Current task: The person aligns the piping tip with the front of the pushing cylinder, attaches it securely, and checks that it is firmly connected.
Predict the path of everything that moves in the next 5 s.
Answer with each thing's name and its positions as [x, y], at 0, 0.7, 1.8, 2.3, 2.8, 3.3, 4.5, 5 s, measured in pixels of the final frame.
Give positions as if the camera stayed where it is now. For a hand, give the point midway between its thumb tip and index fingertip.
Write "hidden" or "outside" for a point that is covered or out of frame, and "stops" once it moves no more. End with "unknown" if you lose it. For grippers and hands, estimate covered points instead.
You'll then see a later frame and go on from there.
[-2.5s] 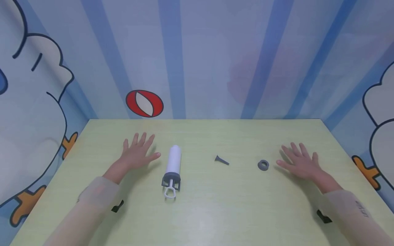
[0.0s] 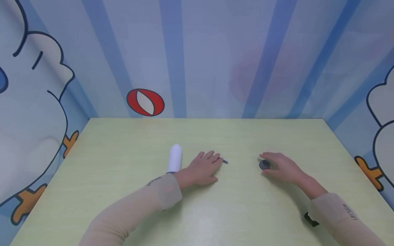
narrow gray piping tip: [222, 160] [212, 158] [208, 159] [208, 160] [210, 166] [213, 166] [223, 168] [224, 172]
gray coupler ring: [265, 165] [264, 165] [264, 165] [262, 164] [250, 161] [236, 163] [220, 168] [216, 170]
left hand: [218, 165] [206, 156] [204, 157] [203, 159] [203, 163] [206, 163] [213, 164] [213, 164]
right hand: [256, 161] [258, 162] [258, 162] [257, 160] [245, 159] [232, 161] [217, 165] [215, 167]

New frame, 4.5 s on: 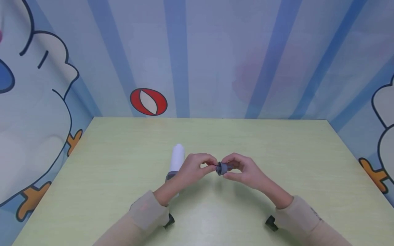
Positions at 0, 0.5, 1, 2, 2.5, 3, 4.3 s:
white piping cylinder with plunger: [176, 167] [176, 167] [176, 167] [176, 167] [177, 167] [178, 166] [191, 180]
left hand: [216, 164] [215, 164] [215, 165] [189, 154] [185, 150] [189, 151] [206, 172]

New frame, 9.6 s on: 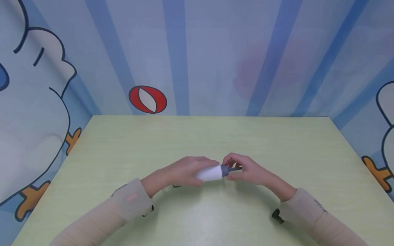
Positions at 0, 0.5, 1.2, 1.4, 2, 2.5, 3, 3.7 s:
white piping cylinder with plunger: [196, 176] [195, 175] [194, 177] [195, 177] [196, 175] [203, 160] [208, 157] [210, 156]
narrow gray piping tip: [235, 169] [234, 168] [233, 170] [233, 171] [234, 172] [238, 159] [241, 157] [242, 156]
gray coupler ring: [225, 170] [223, 170] [222, 171] [223, 172] [225, 172] [230, 159] [234, 158] [236, 157]
left hand: [209, 169] [209, 169] [208, 170] [209, 171] [210, 170] [215, 157] [219, 154] [212, 152]
right hand: [221, 168] [220, 163] [220, 169] [221, 170] [222, 169] [227, 157] [230, 155] [232, 154]

